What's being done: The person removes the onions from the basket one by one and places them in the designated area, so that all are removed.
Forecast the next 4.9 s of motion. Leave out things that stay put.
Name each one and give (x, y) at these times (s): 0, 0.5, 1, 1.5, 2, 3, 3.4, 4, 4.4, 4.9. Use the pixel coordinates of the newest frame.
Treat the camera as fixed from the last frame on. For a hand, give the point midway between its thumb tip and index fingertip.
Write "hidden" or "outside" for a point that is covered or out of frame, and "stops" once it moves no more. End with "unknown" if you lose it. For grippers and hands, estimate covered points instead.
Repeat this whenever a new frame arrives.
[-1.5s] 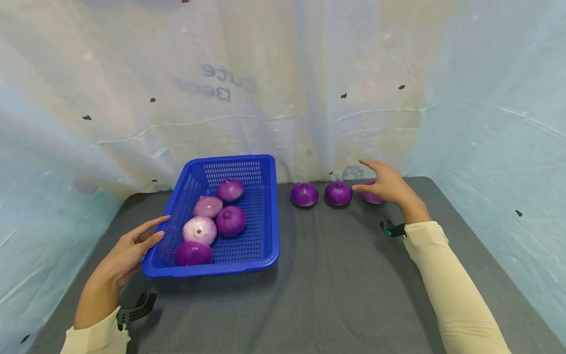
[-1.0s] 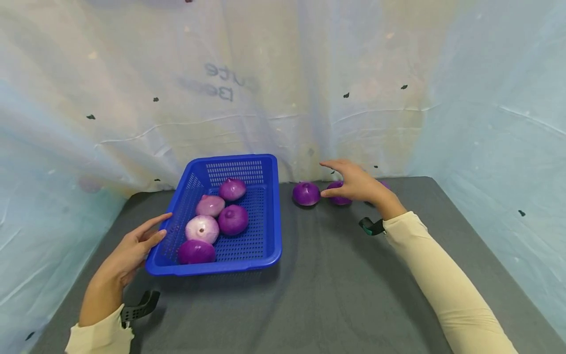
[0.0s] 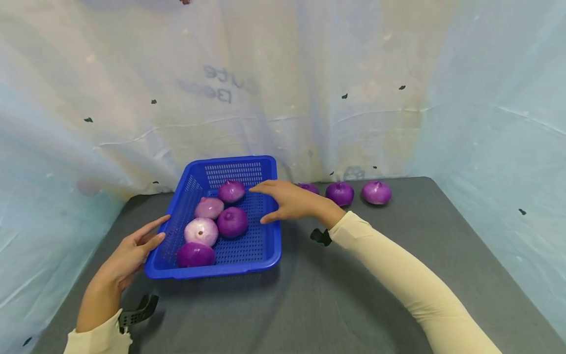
purple onion: (233, 222) (233, 222) (233, 222) (232, 225) (233, 232) (235, 239) (230, 231) (224, 222) (225, 219) (235, 214)
right hand: (251, 207) (237, 219) (228, 221) (226, 225) (229, 232) (229, 239) (224, 231) (220, 221) (221, 218) (231, 213)

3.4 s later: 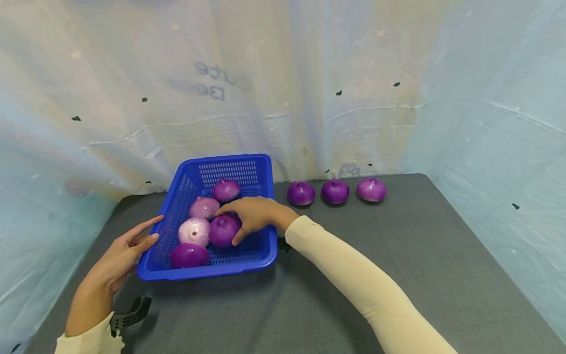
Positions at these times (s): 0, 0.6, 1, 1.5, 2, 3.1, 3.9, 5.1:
purple onion: (225, 231) (219, 222) (219, 219) (229, 214) (244, 211) (280, 202) (291, 199) (306, 199)
right hand: (219, 231) (214, 221) (216, 219) (226, 213) (241, 212) (278, 203) (288, 200) (303, 199)

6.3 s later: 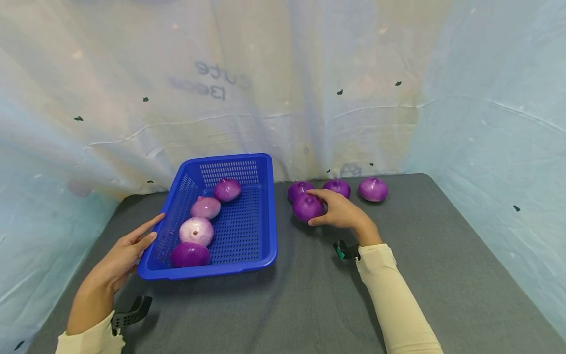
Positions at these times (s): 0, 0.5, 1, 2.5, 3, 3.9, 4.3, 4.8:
purple onion: (308, 207) (308, 213) (308, 217) stops
right hand: (304, 209) (305, 213) (305, 217) (304, 219) (304, 219) (244, 225) (207, 248) (193, 254)

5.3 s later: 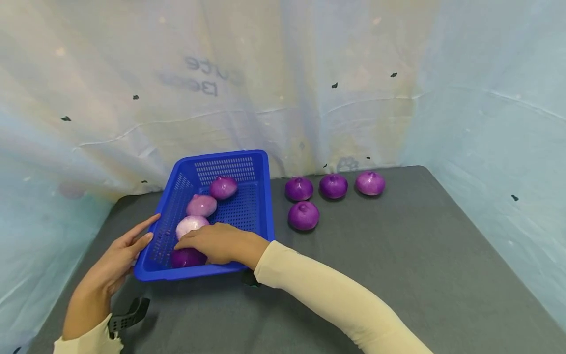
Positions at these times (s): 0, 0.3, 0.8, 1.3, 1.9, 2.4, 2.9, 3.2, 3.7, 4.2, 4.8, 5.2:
dark purple onion: (188, 257) (202, 254) (207, 252) (209, 249) (204, 243) (210, 239) (224, 229) (234, 225) (256, 217) (277, 215) (295, 208) (314, 200)
right hand: (182, 259) (198, 252) (204, 249) (204, 248) (196, 244) (202, 241) (216, 232) (227, 227) (249, 220) (270, 216) (289, 209) (307, 202)

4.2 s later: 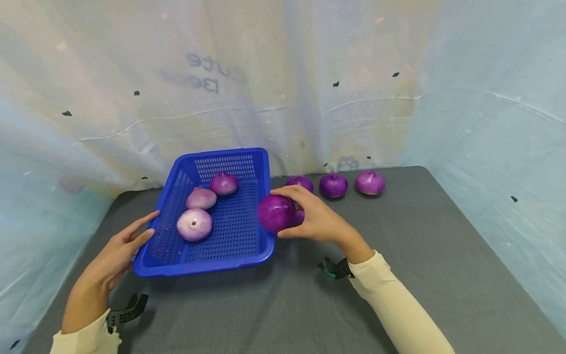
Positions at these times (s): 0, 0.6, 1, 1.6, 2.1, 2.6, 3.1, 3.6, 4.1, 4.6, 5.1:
dark purple onion: (277, 213) (295, 206) (312, 198) (334, 195) (340, 195) (340, 202) (340, 205) stops
right hand: (270, 215) (289, 208) (307, 201) (328, 196) (335, 197) (335, 203) (335, 205) (336, 205) (337, 204) stops

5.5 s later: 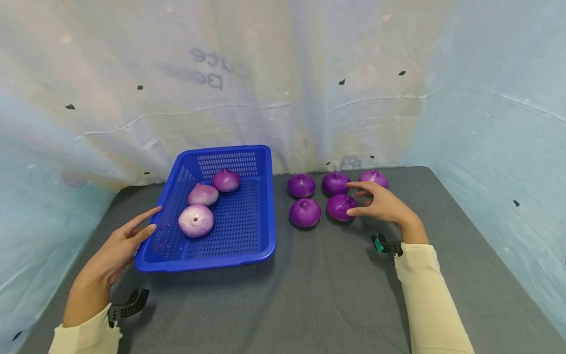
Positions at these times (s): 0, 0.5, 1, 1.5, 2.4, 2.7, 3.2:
right hand: (345, 199) (337, 196) (322, 195) (298, 185) (252, 186) (241, 186) (231, 184)

